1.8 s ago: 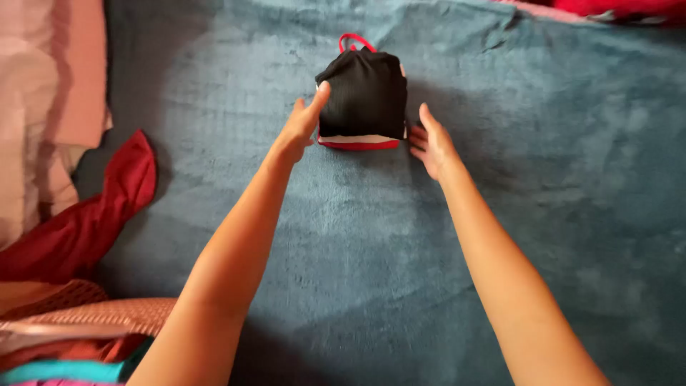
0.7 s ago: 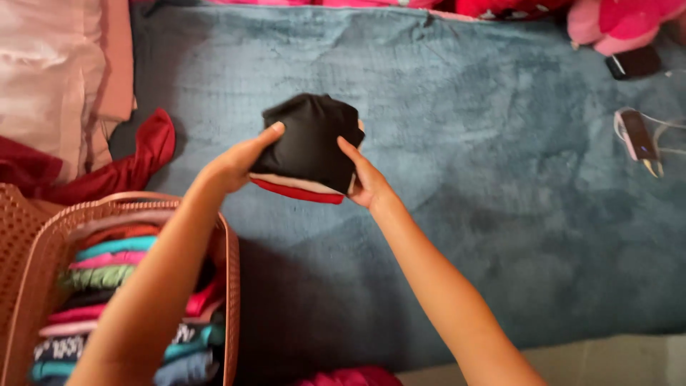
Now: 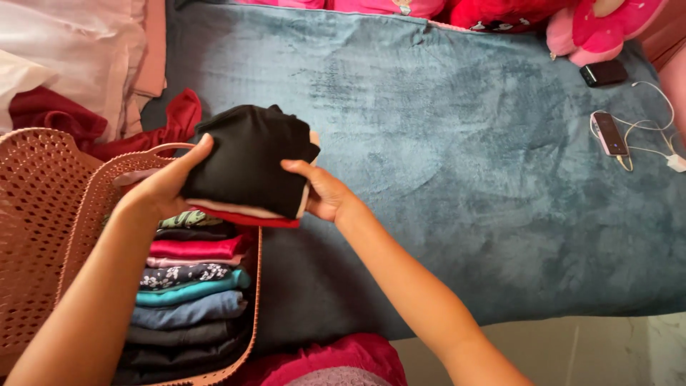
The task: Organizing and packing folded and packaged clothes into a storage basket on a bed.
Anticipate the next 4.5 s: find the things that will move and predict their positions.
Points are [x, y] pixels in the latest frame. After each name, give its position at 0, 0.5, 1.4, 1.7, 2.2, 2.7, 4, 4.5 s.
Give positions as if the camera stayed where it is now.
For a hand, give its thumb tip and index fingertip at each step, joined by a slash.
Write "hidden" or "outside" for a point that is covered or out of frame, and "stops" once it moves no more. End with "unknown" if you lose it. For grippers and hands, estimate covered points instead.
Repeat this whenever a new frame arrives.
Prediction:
stack of folded black, white and red garments: [253, 164] [245, 177] [255, 189] [223, 187] [221, 157] [220, 165] [239, 195] [235, 196]
left hand: [207, 139]/[228, 154] [220, 151]/[230, 148] [246, 148]/[260, 143] [173, 119]/[209, 139] [132, 191]/[185, 180] [180, 183]/[206, 174] [203, 193]/[216, 196] [210, 193]/[205, 190]
right hand: [286, 162]/[274, 163] [276, 184]/[264, 179] [277, 199]/[265, 202] [257, 201]/[246, 183] [261, 178]/[240, 174] [246, 195]/[245, 179] [274, 184]/[262, 185] [272, 184]/[280, 189]

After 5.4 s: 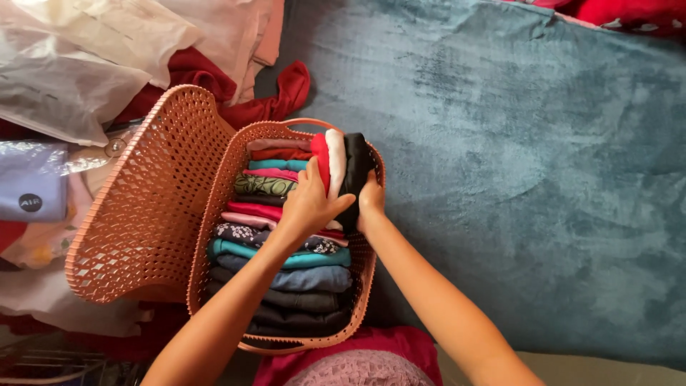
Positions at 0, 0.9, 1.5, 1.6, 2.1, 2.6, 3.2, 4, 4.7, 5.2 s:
stack of folded black, white and red garments: [343, 172] [352, 188] [355, 193] [355, 192] [356, 195] [363, 203] [364, 198] [347, 188] stops
left hand: [352, 201]/[312, 156] [302, 218]/[320, 168] [320, 214]/[321, 183] [324, 213]/[327, 181] [318, 209]/[316, 178] [315, 212]/[314, 181] [317, 215]/[318, 179] [359, 202]/[329, 185] [349, 206]/[335, 187] [347, 206]/[329, 185]
right hand: [373, 168]/[357, 167] [311, 207]/[318, 195] [327, 238]/[334, 218] [329, 237]/[336, 218] [335, 239]/[338, 221] [334, 233]/[338, 220] [337, 228]/[343, 210] [357, 213]/[358, 177] [362, 203]/[368, 167] [366, 233]/[373, 220]

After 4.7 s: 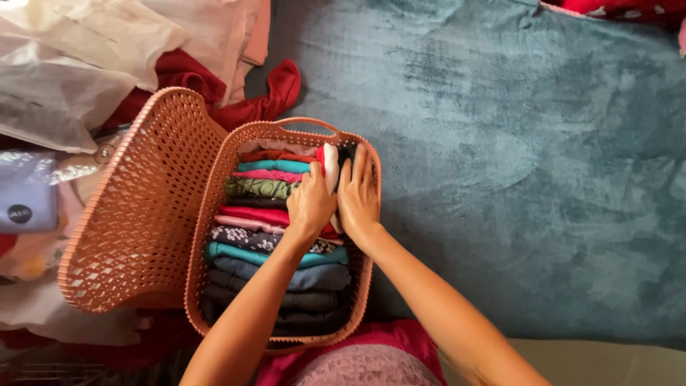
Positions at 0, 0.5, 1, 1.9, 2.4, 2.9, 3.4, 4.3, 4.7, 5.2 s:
stack of folded black, white and red garments: [334, 180] [334, 180] [338, 181] [350, 189] [318, 205] [415, 222] stops
frosted pouch with dark garment: [56, 94] [56, 94] [56, 94] [56, 94] [56, 94] [56, 94] [56, 94] [56, 94] [157, 61] [227, 91]
left hand: [333, 192]/[318, 174] [331, 193]/[313, 173] [345, 197]/[319, 166] [356, 156]/[356, 153] [282, 176]/[288, 152] [277, 190]/[277, 170] [269, 179]/[276, 161] [178, 124]/[156, 105] [204, 94]/[140, 99] [199, 116]/[217, 123]
right hand: [346, 188]/[350, 152] [351, 218]/[358, 205] [365, 247]/[367, 234] [356, 228]/[348, 222] [314, 193]/[313, 174] [313, 191]/[305, 166] [323, 183]/[320, 171] [284, 144]/[282, 116] [255, 107]/[256, 97] [288, 94]/[273, 101]

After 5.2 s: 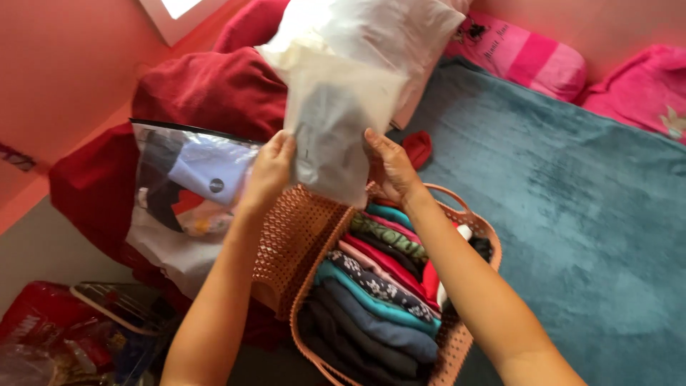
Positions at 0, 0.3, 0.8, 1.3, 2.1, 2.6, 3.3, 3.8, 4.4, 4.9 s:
frosted pouch with dark garment: [336, 127] [353, 151] [348, 185] [333, 197] [313, 238] [316, 216] [327, 224] [335, 212] [327, 210] [332, 206]
left hand: [293, 136]/[304, 143] [310, 146]/[307, 164] [289, 184]/[297, 178] [299, 195]/[294, 185] [303, 197]/[300, 189] [296, 169]/[310, 166] [333, 201]/[334, 173] [337, 203]/[333, 170] [332, 202]/[328, 166] [335, 191]/[324, 155]
right hand: [369, 131]/[354, 134] [392, 146]/[379, 146] [401, 156]/[383, 152] [391, 195]/[384, 183] [361, 217]/[362, 190] [348, 216]/[342, 207] [337, 203]/[345, 174] [332, 199]/[339, 172] [327, 196]/[334, 169] [338, 191]/[346, 163]

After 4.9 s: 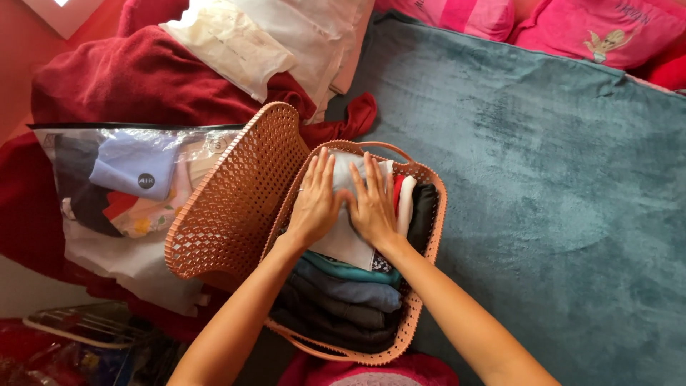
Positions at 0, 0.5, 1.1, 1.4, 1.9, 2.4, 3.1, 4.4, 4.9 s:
frosted pouch with dark garment: [345, 210] [409, 207] [409, 207] [409, 207] [409, 207] [409, 207] [409, 207] [409, 207] hidden
frosted pouch with cream garment: [233, 48] [233, 48] [344, 48] [373, 50] [406, 64] [399, 119] [368, 195] [365, 193] [377, 212]
perforated pink basket lid: [236, 196] [236, 196] [236, 196] [236, 196] [236, 196] [236, 196] [236, 196] [236, 196] [279, 195]
left hand: [342, 193]/[330, 157] [336, 91]/[314, 65] [344, 75]/[341, 74] [387, 79]/[378, 82] [358, 99]/[361, 103] [358, 110]/[361, 109] [358, 182]/[360, 158] [335, 187]/[338, 169] [237, 221]/[197, 202]
right hand: [345, 193]/[352, 164] [371, 141]/[385, 109] [375, 126]/[388, 86] [398, 93]/[398, 73] [453, 102]/[436, 101] [415, 187]/[399, 188] [361, 184]/[370, 160] [366, 187]/[375, 160] [342, 176]/[349, 150]

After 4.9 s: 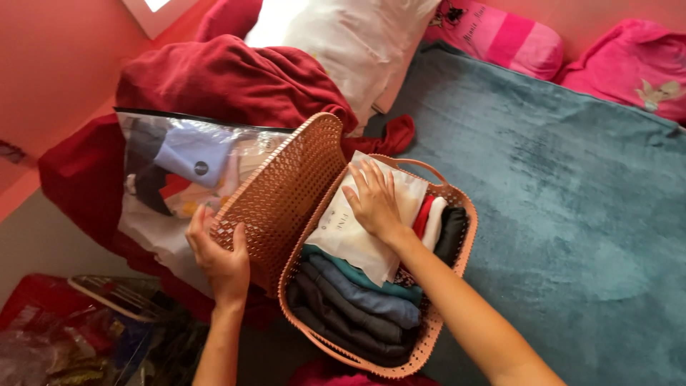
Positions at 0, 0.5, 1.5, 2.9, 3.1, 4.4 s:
frosted pouch with cream garment: [367, 218] [371, 227] [384, 223] stops
perforated pink basket lid: [281, 198] [291, 203] [257, 120] [263, 115] [252, 111] [339, 190]
left hand: [245, 222]/[212, 203] [245, 235]/[248, 230] [160, 196]/[160, 183] [156, 166]/[159, 158] [155, 165]/[161, 165] [233, 229]/[243, 214]
right hand: [345, 187]/[353, 163] [341, 191]/[343, 167] [366, 141]/[354, 141] [384, 145]/[378, 135] [385, 145]/[380, 135] [433, 141]/[432, 136]

